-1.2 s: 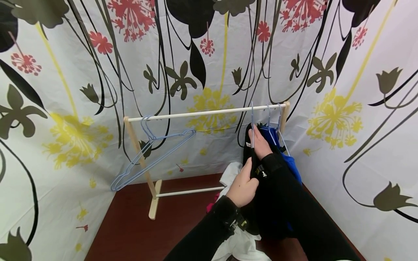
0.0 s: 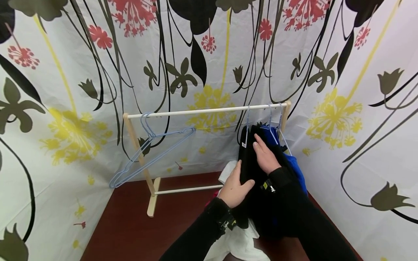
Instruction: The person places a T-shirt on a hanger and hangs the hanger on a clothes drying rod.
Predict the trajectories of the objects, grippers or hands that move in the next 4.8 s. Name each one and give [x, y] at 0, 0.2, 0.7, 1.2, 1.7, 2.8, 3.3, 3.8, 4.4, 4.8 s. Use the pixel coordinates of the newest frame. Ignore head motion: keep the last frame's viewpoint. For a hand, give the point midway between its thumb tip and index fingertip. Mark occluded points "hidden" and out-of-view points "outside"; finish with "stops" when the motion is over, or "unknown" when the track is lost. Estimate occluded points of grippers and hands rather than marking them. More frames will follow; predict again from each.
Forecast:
black T-shirt: [248, 170] [235, 165] stops
light blue hanger: [153, 150] [153, 150] [153, 150] [153, 150] [153, 150] [154, 147] [155, 147] [162, 147] [170, 148] [184, 160]
left hand: [248, 169] [244, 172] [224, 182] [201, 189] [172, 187] [140, 160] [144, 167] [155, 170] [162, 173] [174, 189]
right hand: [258, 138] [258, 138] [234, 144] [216, 172] [229, 195] [233, 194] [231, 194] [232, 194] [231, 195] [226, 193]

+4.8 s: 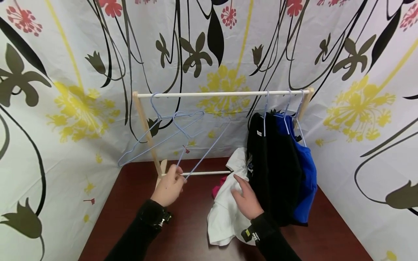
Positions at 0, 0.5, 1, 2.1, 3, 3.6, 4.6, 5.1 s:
light blue hanger: [196, 146] [206, 159] [208, 159] [210, 165] [212, 167] [215, 165] [222, 163] [226, 162]
left hand: [184, 176] [193, 188] [198, 189] [202, 194] [200, 196] [203, 194] [208, 189] [214, 188]
right hand: [236, 182] [226, 173] [223, 166] [240, 158] [253, 143] [241, 150] [227, 155] [225, 159]

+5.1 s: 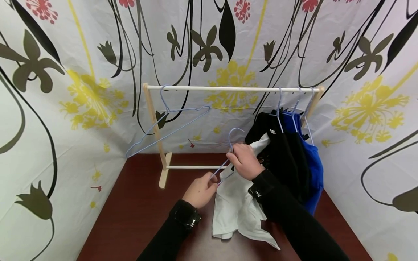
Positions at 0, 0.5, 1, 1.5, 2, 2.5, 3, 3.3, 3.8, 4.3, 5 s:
white T-shirt: [238, 199] [238, 199] [239, 199] [234, 198] [233, 199] [233, 198] [234, 198] [234, 198] [230, 196] [233, 195] [251, 203]
light blue hanger: [233, 157] [234, 159] [239, 158] [246, 155] [245, 155] [240, 159] [241, 159] [238, 160] [234, 157] [235, 154] [253, 139]
left hand: [219, 183] [215, 179] [220, 181] [206, 186] [201, 185] [222, 176] [224, 179] [220, 180] [214, 179] [218, 181] [254, 164]
right hand: [232, 155] [237, 151] [243, 147] [251, 144] [249, 145] [240, 152] [241, 151] [246, 150] [254, 146] [259, 139] [256, 129]

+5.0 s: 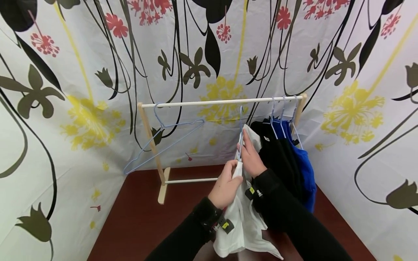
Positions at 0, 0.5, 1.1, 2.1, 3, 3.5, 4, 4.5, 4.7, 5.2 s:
white T-shirt: [243, 207] [248, 203] [252, 196] [256, 186] [245, 191] [245, 167] stops
light blue hanger: [240, 145] [250, 133] [253, 129] [258, 131] [252, 127] stops
left hand: [244, 169] [253, 156] [258, 150] [263, 151] [243, 159] [213, 170] [158, 153] [153, 157] [153, 159] [156, 158]
right hand: [245, 136] [253, 125] [256, 123] [261, 127] [249, 132] [218, 163] [234, 180] [241, 182] stops

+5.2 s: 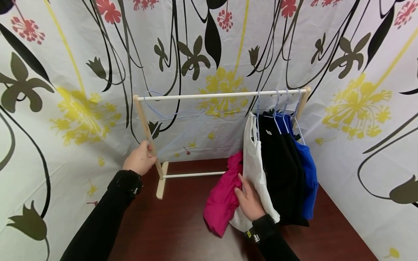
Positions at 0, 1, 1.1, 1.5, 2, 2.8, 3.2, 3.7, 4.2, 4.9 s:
light blue hanger: [167, 128] [188, 164] [187, 165] [187, 167] [192, 169] [194, 169] [195, 169] [198, 172] [201, 172] [211, 174]
pink T-shirt: [223, 196] [223, 196] [223, 196] [215, 195] [218, 194] [217, 191] [217, 189] [217, 190] [215, 191] [211, 192]
left hand: [154, 155] [179, 194] [179, 196] [182, 199] [186, 200] [187, 200] [187, 201] [188, 202] [193, 202] [201, 201]
right hand: [240, 182] [227, 177] [223, 175] [220, 165] [235, 164] [241, 154] [240, 145] [237, 146] [229, 154] [212, 164]

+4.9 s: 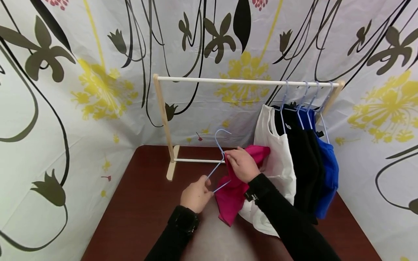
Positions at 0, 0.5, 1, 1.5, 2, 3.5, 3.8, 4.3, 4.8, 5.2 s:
light blue hanger: [225, 164] [228, 165] [230, 167] [233, 165] [238, 163] [239, 163] [236, 163] [228, 161] [224, 163] [221, 161]
pink T-shirt: [236, 186] [235, 187] [233, 185] [236, 186] [235, 186] [230, 184] [227, 186] [220, 187] [219, 188] [220, 191]
left hand: [214, 190] [218, 191] [207, 177] [232, 184] [215, 186] [214, 175] [209, 178] [201, 174] [197, 178] [195, 189]
right hand: [228, 154] [225, 157] [237, 150] [241, 149] [246, 148] [240, 157] [243, 158] [256, 155] [266, 157] [263, 151]

